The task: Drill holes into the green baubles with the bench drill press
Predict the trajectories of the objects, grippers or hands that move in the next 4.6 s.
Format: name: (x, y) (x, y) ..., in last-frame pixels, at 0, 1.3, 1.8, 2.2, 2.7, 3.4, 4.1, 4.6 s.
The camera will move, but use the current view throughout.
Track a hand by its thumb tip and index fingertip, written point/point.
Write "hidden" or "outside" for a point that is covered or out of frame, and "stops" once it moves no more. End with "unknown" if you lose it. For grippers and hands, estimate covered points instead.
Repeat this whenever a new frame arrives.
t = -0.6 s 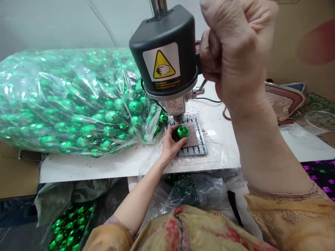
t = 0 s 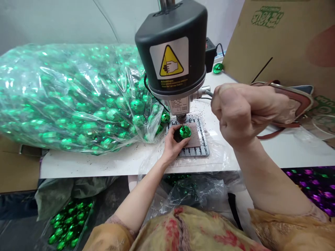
shiny green faceted bauble: (185, 132) (180, 183) hidden hidden hidden hidden hidden hidden
shiny green faceted bauble: (165, 119) (165, 119) (165, 115) (166, 116) (179, 128) (183, 131) stops
left hand: (191, 137)/(182, 126) (185, 194)/(187, 185) (167, 117)/(168, 114) (169, 119)/(168, 114) (180, 131)/(175, 121) (186, 135)/(180, 125) (190, 138)/(182, 126) (190, 138)/(183, 126)

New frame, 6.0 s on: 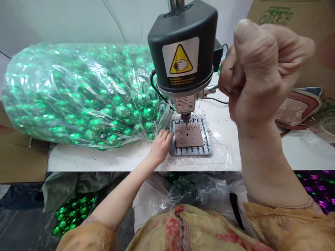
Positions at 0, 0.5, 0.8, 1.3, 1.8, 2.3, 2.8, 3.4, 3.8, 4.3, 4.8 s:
shiny green faceted bauble: hidden hidden (168, 124) (176, 127) (176, 127) (183, 129) (188, 132) stops
metal drill press feed lever: (215, 87) (219, 86) (219, 85) (218, 86) (220, 86) (223, 86) (225, 86) (220, 87) (217, 91) (216, 95) (217, 91)
left hand: (166, 141)/(175, 138) (164, 130)/(167, 126) (172, 127)/(169, 118) (172, 123)/(177, 125) (177, 124)/(174, 122) (185, 127)/(180, 122) (192, 135)/(186, 124) stops

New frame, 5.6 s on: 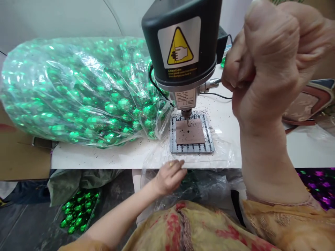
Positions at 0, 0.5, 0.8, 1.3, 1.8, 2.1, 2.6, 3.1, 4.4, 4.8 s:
shiny green faceted bauble: hidden hidden (168, 117) (171, 121) (179, 125) (182, 125) (189, 128) (189, 128) (186, 173) (184, 179)
metal drill press feed lever: (217, 82) (223, 76) (223, 77) (226, 77) (227, 77) (230, 76) (230, 76) (222, 84) (224, 80) (221, 79)
left hand: (179, 170)/(185, 169) (163, 125)/(168, 120) (162, 117)/(167, 109) (169, 129)/(176, 124) (181, 123)/(177, 118) (187, 127)/(180, 118) (193, 133)/(187, 121) (193, 133)/(186, 121) (192, 175)/(188, 165) (184, 166)/(187, 158)

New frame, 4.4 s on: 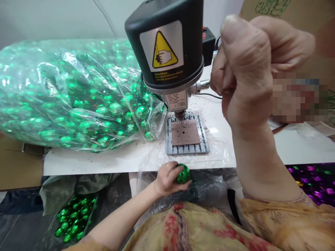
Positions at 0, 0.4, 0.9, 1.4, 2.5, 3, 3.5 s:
shiny green faceted bauble: (182, 174) (180, 181) hidden hidden hidden hidden hidden
shiny green faceted bauble: hidden hidden hidden (166, 120) (182, 128) stops
left hand: (188, 177)/(183, 166) (179, 167)/(182, 159) (162, 116)/(166, 110) (170, 123)/(167, 113) (186, 132)/(178, 122) (188, 135)/(180, 123) (188, 135)/(180, 124)

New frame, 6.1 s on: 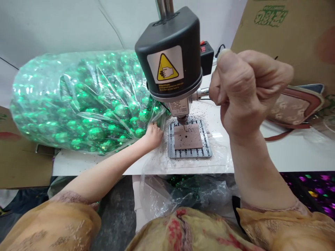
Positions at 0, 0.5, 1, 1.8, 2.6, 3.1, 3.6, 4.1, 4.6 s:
shiny green faceted bauble: hidden (172, 128) (178, 130) (186, 133) (186, 133) (186, 133) (184, 153) hidden hidden
metal drill press feed lever: (207, 93) (205, 92) (207, 92) (207, 92) (206, 96) (208, 100) (205, 95) (202, 95) (208, 93)
left hand: (170, 133)/(165, 133) (168, 126)/(169, 121) (179, 130)/(175, 123) (189, 138)/(183, 128) (190, 138)/(183, 128) (190, 138)/(183, 128) (189, 160)/(184, 150) (177, 174)/(185, 170) (163, 139)/(164, 138)
right hand: (221, 55)/(227, 100) (219, 63)/(229, 101) (221, 63)/(231, 105) (220, 54)/(227, 104) (215, 101)/(233, 124) (209, 119)/(227, 133) unknown

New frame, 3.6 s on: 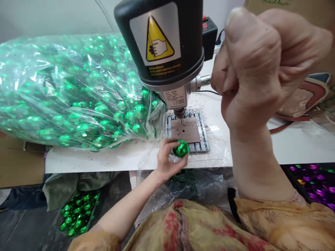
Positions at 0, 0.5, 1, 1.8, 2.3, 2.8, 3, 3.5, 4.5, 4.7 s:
shiny green faceted bauble: hidden hidden hidden hidden hidden (159, 127) (166, 134) (165, 129) (166, 131) (170, 128)
metal drill press feed lever: (208, 79) (204, 80) (211, 77) (214, 74) (213, 76) (210, 74) (209, 72) (209, 61) (189, 33) (193, 41)
left hand: (186, 156)/(181, 145) (174, 170)/(182, 166) (159, 134)/(160, 133) unknown

